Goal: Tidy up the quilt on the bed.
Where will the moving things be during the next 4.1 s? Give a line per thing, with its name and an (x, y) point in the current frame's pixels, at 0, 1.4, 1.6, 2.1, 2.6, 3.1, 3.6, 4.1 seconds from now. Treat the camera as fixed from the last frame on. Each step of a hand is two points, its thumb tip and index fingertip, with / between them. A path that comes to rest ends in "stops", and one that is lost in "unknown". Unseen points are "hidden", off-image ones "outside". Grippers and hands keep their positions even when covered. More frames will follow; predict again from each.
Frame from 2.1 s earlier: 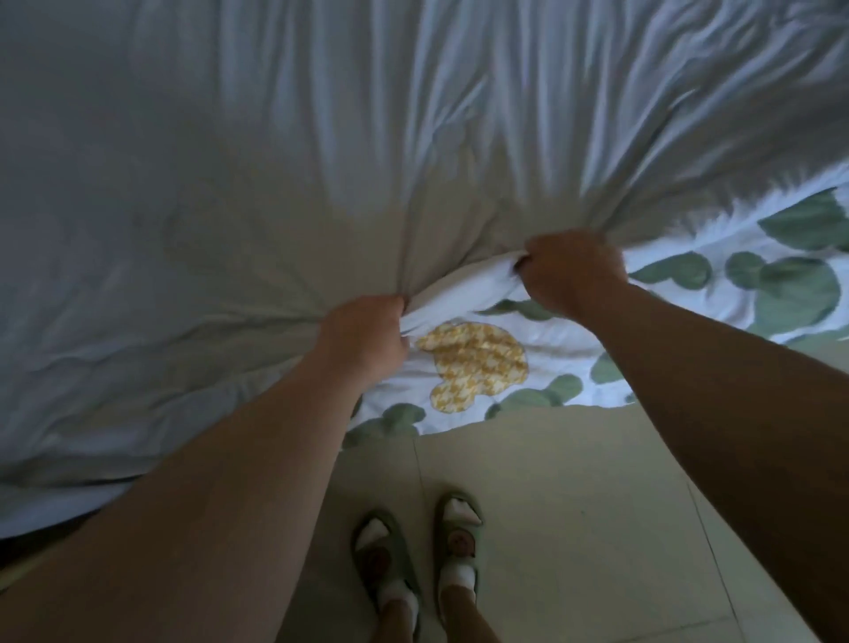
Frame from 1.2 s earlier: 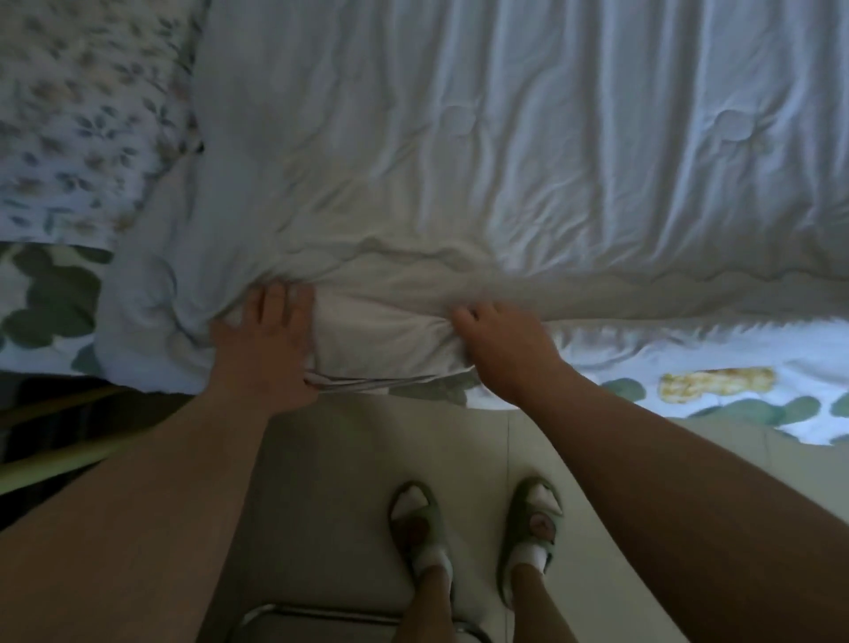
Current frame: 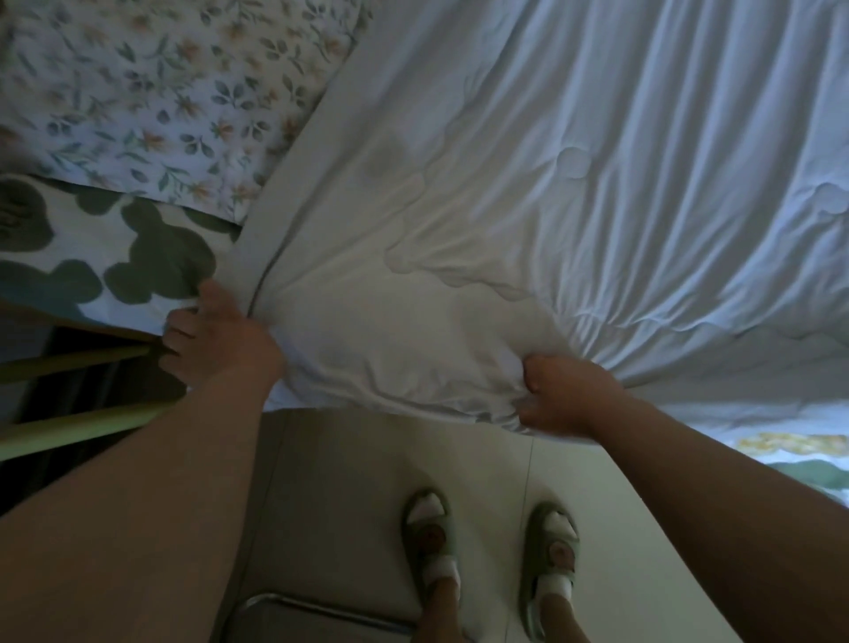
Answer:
light grey quilt: (557, 212) outside outside outside outside outside outside outside
left hand: (259, 331)/(204, 283) (814, 367)/(839, 315) (794, 400)/(797, 367) (775, 461)/(770, 441) outside outside outside outside
right hand: (513, 402)/(523, 379) outside outside outside outside outside outside outside

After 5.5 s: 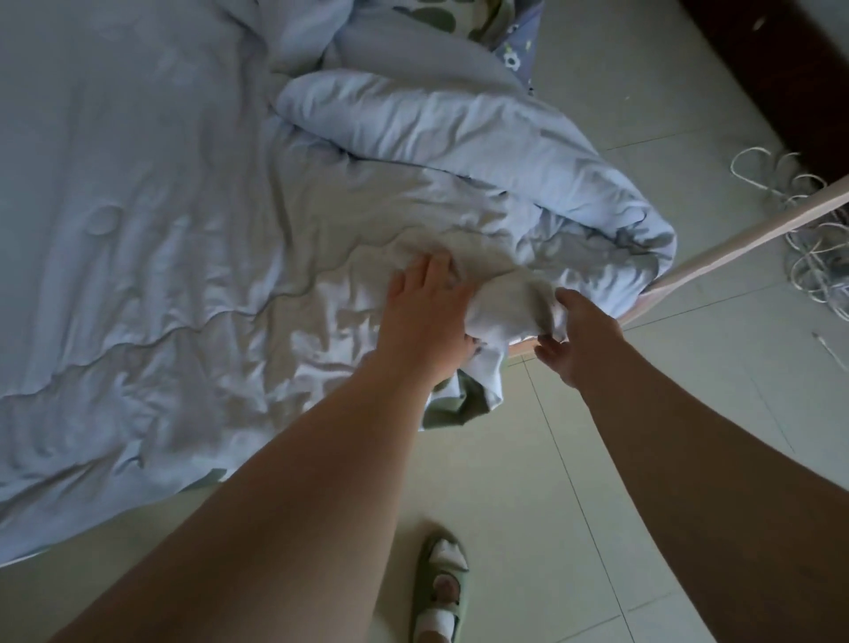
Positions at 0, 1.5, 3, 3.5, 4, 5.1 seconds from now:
light grey quilt: (252, 239) (138, 196) (254, 223) (282, 224) (309, 240) (366, 262)
white bed sheet with green mouse pattern: (464, 395) (431, 387) (526, 290) (459, 59) stops
left hand: (470, 329)/(469, 279) (238, 271)/(239, 256) (476, 311)/(447, 302) (570, 317)/(549, 298) (506, 374)/(458, 284) (406, 410)/(391, 344)
right hand: (550, 289)/(558, 306) (402, 330)/(429, 268) (755, 365)/(771, 362) (573, 243)/(589, 225) (680, 261)/(685, 223) (568, 390)/(525, 317)

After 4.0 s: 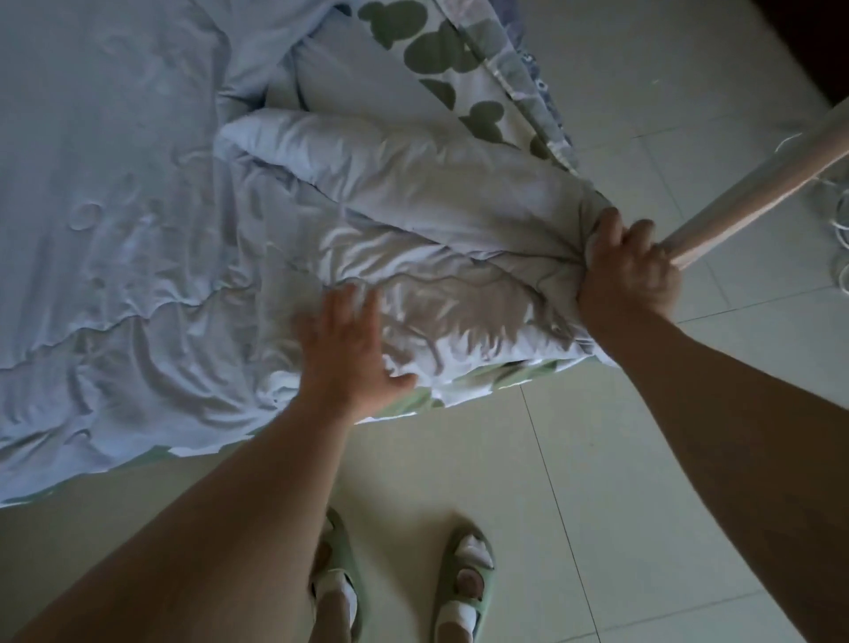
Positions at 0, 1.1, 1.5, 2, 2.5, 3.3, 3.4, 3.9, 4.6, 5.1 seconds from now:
light grey quilt: (225, 239) (295, 260) (276, 268) (170, 165) stops
left hand: (417, 375)/(373, 283) (334, 404)/(320, 340) (291, 423)/(295, 411) (318, 358)/(315, 337) (280, 238)/(321, 223) unknown
right hand: (607, 264)/(615, 223) (499, 395)/(457, 319) (498, 361)/(482, 354) (533, 343)/(511, 321) outside/(723, 261) unknown

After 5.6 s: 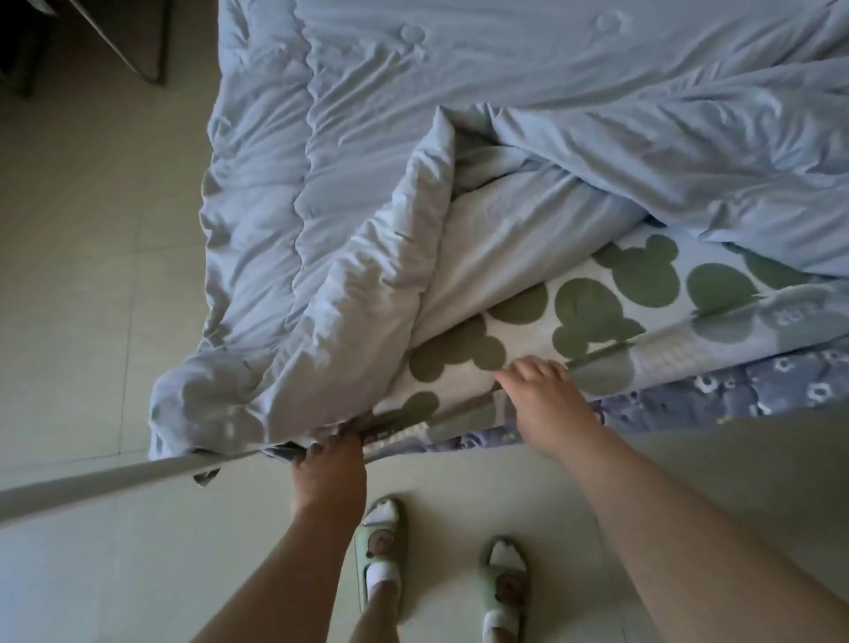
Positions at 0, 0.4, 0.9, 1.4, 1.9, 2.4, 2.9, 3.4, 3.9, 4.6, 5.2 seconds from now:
light grey quilt: (464, 152) (464, 152) (467, 159) (484, 253) (483, 267) (475, 279) (457, 300) (433, 291) (437, 299) (484, 283) (652, 266)
white bed sheet with green mouse pattern: (584, 325) (562, 364) (230, 419) (230, 419) (230, 419) (230, 419) (230, 419) hidden hidden hidden (846, 320)
left hand: (342, 460)/(350, 434) (367, 475)/(358, 453) (354, 386)/(358, 347) (377, 532)/(386, 503) (326, 505)/(289, 500) (324, 482)/(300, 472) (334, 500)/(320, 549) (235, 462)/(231, 471) (199, 435)/(196, 446) (279, 447)/(270, 487) (726, 406)/(722, 414)
right hand: (521, 406)/(497, 370) (553, 464)/(546, 466) (518, 355)/(497, 315) (562, 469)/(553, 450) (429, 475)/(444, 470) (405, 462)/(384, 422) (300, 433)/(310, 414) (274, 422)/(265, 394) (296, 435)/(288, 390) (407, 426)/(389, 415) (787, 377)/(769, 364)

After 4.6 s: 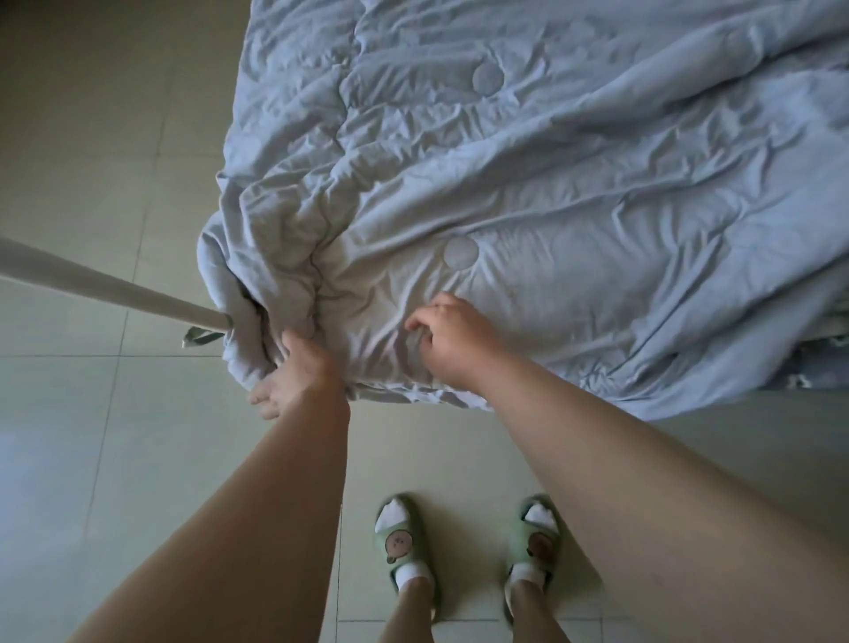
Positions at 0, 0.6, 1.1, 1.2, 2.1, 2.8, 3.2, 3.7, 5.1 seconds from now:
light grey quilt: (531, 199) (752, 191) (754, 196) (754, 196) (780, 188) outside outside outside outside
white bed sheet with green mouse pattern: hidden outside (847, 283) (835, 284) (830, 337) outside outside outside outside
left hand: (287, 334)/(271, 382) (783, 359)/(775, 368) (785, 323)/(781, 277) (780, 326)/(775, 287) (805, 310)/(799, 281) outside outside outside outside
right hand: (426, 333)/(407, 323) outside/(831, 330) outside outside/(844, 299) outside outside outside outside outside

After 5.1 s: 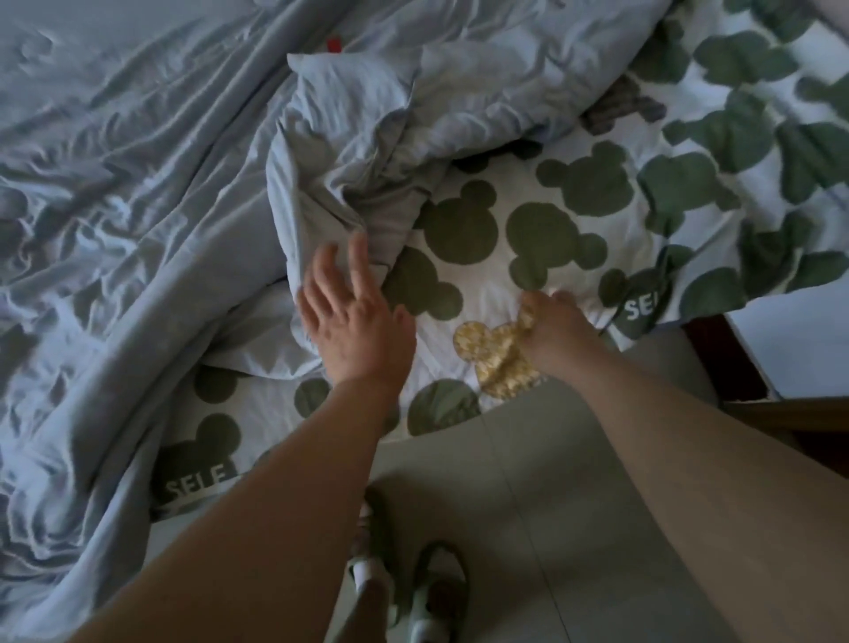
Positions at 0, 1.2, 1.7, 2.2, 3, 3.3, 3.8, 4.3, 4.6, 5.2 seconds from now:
light grey quilt: (225, 199) (339, 237) (355, 271) (408, 216) (408, 205) (501, 192) (516, 171) (499, 166) (586, 139) (613, 136)
white bed sheet with green mouse pattern: (584, 239) (729, 168) (729, 168) (761, 173) (745, 179) (807, 121) stops
left hand: (397, 313)/(353, 239) (570, 454)/(543, 448) (587, 488)/(556, 468) (602, 293)/(513, 304) (571, 263)/(485, 273) (716, 335)/(686, 292) (692, 256)/(623, 248) (590, 268)/(587, 268) (676, 297)/(670, 309) (735, 232)/(693, 226)
right hand: (518, 327)/(520, 296) (599, 331)/(603, 339) (602, 328)/(599, 307) (701, 301)/(695, 307) (780, 286)/(791, 294) (757, 161)/(717, 191) (728, 193)/(759, 151) (681, 185)/(684, 164) (846, 174)/outside (806, 117)/(781, 111)

